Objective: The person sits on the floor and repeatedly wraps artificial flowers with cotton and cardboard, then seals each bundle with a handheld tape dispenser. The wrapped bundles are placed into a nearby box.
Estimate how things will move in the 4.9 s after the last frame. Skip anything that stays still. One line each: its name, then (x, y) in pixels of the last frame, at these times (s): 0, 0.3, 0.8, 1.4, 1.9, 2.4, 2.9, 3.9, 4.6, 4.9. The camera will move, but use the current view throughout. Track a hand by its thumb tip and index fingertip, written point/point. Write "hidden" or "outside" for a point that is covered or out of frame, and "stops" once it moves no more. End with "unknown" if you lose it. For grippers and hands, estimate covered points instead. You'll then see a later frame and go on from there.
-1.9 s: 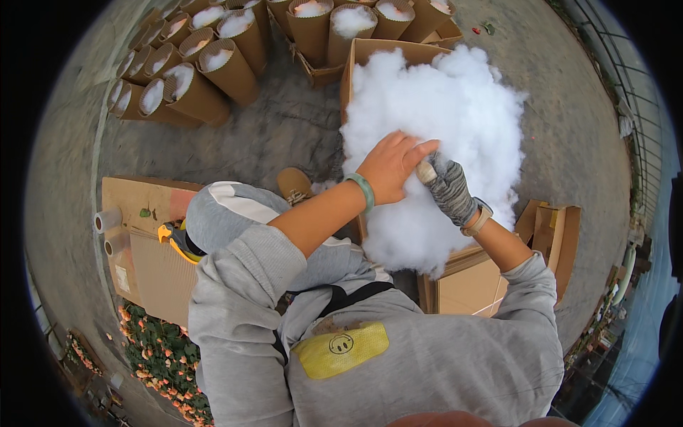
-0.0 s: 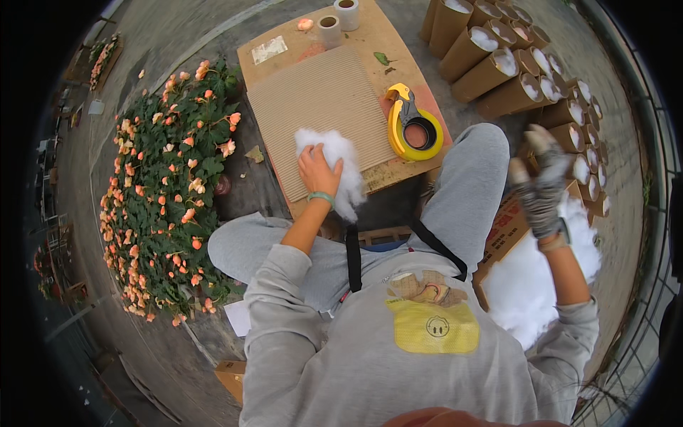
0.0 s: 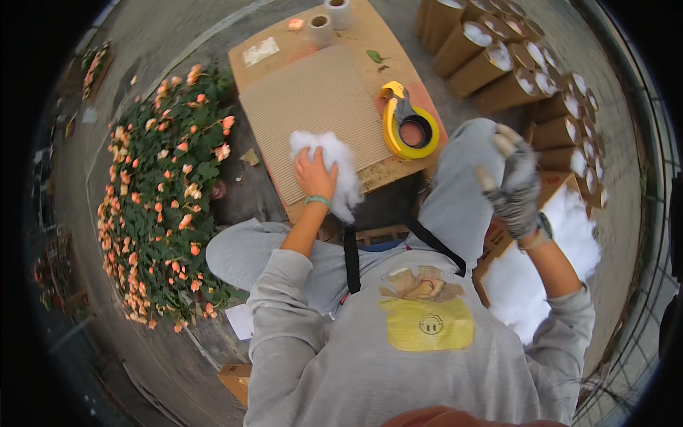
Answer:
wad of white cotton: (331, 171) (313, 128) (311, 127) (325, 135) (320, 134) (323, 135) (321, 126) (322, 133) (324, 134) (325, 122)
left hand: (325, 160)/(317, 151) (310, 118)/(302, 105) (300, 112)/(283, 94) (338, 134)/(325, 115) (328, 124)/(315, 104) (330, 118)/(317, 95) (316, 109)/(294, 90) (315, 99)/(297, 90) (325, 114)/(298, 98) (320, 107)/(288, 101)
right hand: (520, 168)/(533, 142) (550, 204)/(573, 198) (570, 209)/(575, 205) (358, 46)/(356, 35) (311, 93)/(311, 83) (344, 56)/(339, 41) (555, 184)/(553, 161) (315, 91)/(309, 78) (308, 95)/(296, 74) (300, 68)/(302, 58)

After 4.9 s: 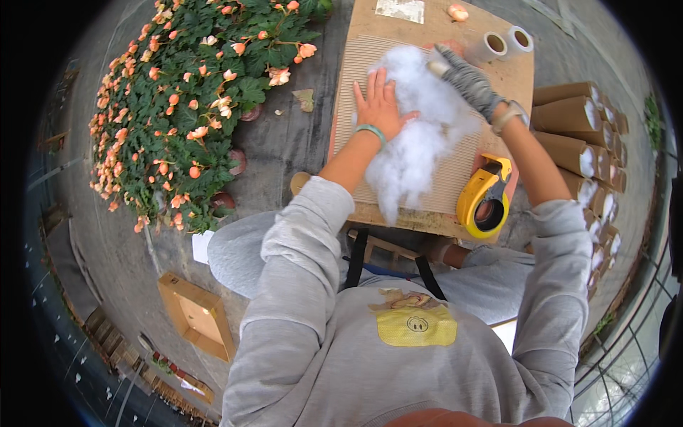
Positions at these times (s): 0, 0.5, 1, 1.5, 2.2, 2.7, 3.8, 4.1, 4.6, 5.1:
yellow tape dispenser: (483, 199) (483, 199) (483, 199) (483, 199) (483, 199) (488, 187) (505, 188) (503, 175) (489, 250) (498, 204)
potted plant with peach flowers: (261, 94) (261, 94) (262, 94) (255, 175) (429, 143) (443, 131) (445, 139) (441, 136) (438, 132) (443, 131)
wad of white cotton: (414, 130) (420, 104) stops
left hand: (419, 112)/(391, 79) (292, 136)/(274, 132) (273, 112)/(268, 116) (277, 190)/(319, 139) (362, 189)/(382, 191) (440, 156)/(472, 123) (444, 153)/(470, 132) (445, 157)/(457, 129) (450, 154)/(450, 112) (449, 153)/(453, 119)
right hand: (437, 65)/(440, 51) (379, 226)/(379, 216) (360, 192)/(362, 186) (388, 202)/(351, 149) (457, 171)/(460, 126) (454, 210)/(480, 171) (479, 186)/(491, 175) (485, 195)/(502, 183) (484, 252)/(480, 231) (464, 227)/(485, 213)

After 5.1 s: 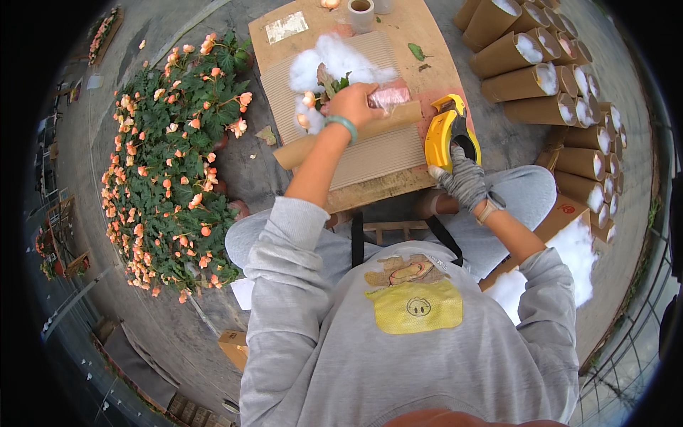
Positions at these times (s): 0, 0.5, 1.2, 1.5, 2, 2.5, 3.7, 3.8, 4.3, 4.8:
corrugated cardboard wrapping sheet: (341, 112) (338, 113) (343, 179) (355, 187) (341, 186) (340, 186) (339, 197) (337, 194) (329, 161) (347, 181)
potted plant with peach flowers: (354, 100) (340, 108) (355, 154) (370, 166) (382, 154) (380, 160) (383, 166) (381, 162) (380, 158) (378, 153)
wad of white cotton: (333, 64) (330, 68) (344, 125) (327, 128) (324, 129) (328, 132) (337, 145) stops
left hand: (385, 115)/(375, 86) (386, 106)/(379, 82) (341, 125)/(320, 126) (381, 139)/(380, 120) (375, 160)/(368, 152) (352, 172)/(368, 136) (352, 188)/(369, 151) (347, 189)/(370, 153) (378, 116)/(385, 116) (382, 138)/(389, 133)
right hand: (434, 171)/(450, 149) (398, 132)/(380, 99) (402, 180)/(382, 139) (402, 188)/(389, 146) (396, 185)/(387, 159) (399, 190)/(392, 170) (387, 201)/(395, 179) (383, 195)/(391, 172) (380, 148)/(384, 120) (396, 184)/(387, 141)

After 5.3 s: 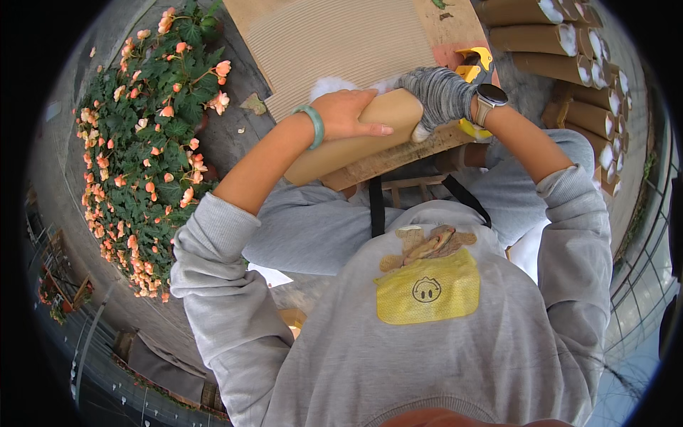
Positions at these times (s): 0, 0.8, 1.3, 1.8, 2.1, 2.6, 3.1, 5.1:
yellow tape dispenser: (475, 77) (475, 77) (475, 77) (475, 77) (477, 86) (480, 69) (491, 189) (458, 128)
corrugated cardboard wrapping sheet: (354, 137) (366, 139) (350, 113) (364, 130) (375, 122) (361, 111) (352, 95) (361, 94)
wad of white cotton: (341, 89) (357, 98) hidden hidden hidden hidden hidden hidden
left hand: (385, 134)/(369, 100) (373, 156)/(359, 121) (294, 80)/(280, 95) (390, 128)/(375, 91) (389, 123)/(371, 76) (379, 107)/(362, 63) (373, 94)/(352, 59) (376, 92)/(367, 33)
right hand: (417, 119)/(398, 82) (396, 132)/(404, 96) (373, 66)/(380, 57) (385, 101)/(392, 91) (452, 106)/(467, 98) (504, 79)/(480, 69) (517, 202)/(487, 168) (448, 138)/(445, 121)

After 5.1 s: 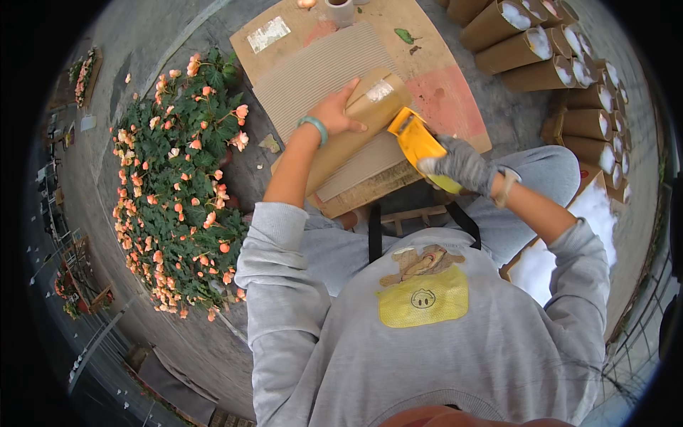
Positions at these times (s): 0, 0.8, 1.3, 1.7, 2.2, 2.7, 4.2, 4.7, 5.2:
yellow tape dispenser: (425, 149) (442, 106) stops
corrugated cardboard wrapping sheet: (341, 130) (597, 132) (521, 82) (526, 87) stops
wad of white cotton: hidden (627, 175) (538, 79) (548, 89) stops
wad of white cotton: hidden hidden hidden hidden hidden (592, 213) (348, 109) (356, 111) (351, 130)
left hand: (362, 128)/(352, 77) (542, 142)/(544, 120) (525, 188)/(542, 159) (523, 191)/(536, 159) (517, 182)/(534, 150) (528, 182)/(549, 160) (359, 175)/(328, 155) (343, 123)/(329, 111) (308, 84)/(298, 83)
right hand: (422, 161)/(422, 147) (611, 174)/(611, 150) (536, 93)/(536, 91) (479, 173)/(481, 165) (579, 194)/(596, 193) (597, 203)/(594, 198) (350, 88)/(369, 82) (365, 130)/(358, 104) (386, 156)/(373, 142)

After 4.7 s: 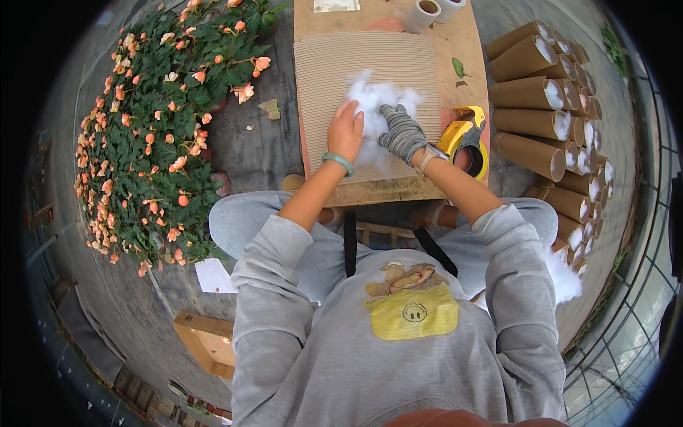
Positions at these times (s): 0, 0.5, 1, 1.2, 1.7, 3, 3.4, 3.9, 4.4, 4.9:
wad of white cotton: (379, 112) (366, 127) (378, 126) (368, 124) (361, 121) (430, 143) (430, 143) (369, 124) stops
left hand: (365, 118)/(356, 101) (349, 66)/(339, 60) (380, 116)/(368, 90) (381, 115)/(361, 83) (374, 113)/(367, 79) (521, 301)/(526, 285) (447, 211)/(453, 197) (338, 118)/(338, 108) (356, 114)/(340, 84) (361, 94)/(354, 64)
right hand: (380, 133)/(384, 106) (391, 166)/(384, 148) (404, 120)/(403, 105) (377, 94)/(378, 82) (535, 96)/(534, 86) (516, 294)/(529, 284) (545, 307)/(555, 304) (577, 180)/(592, 165) (358, 112)/(348, 82) (366, 84)/(358, 58)

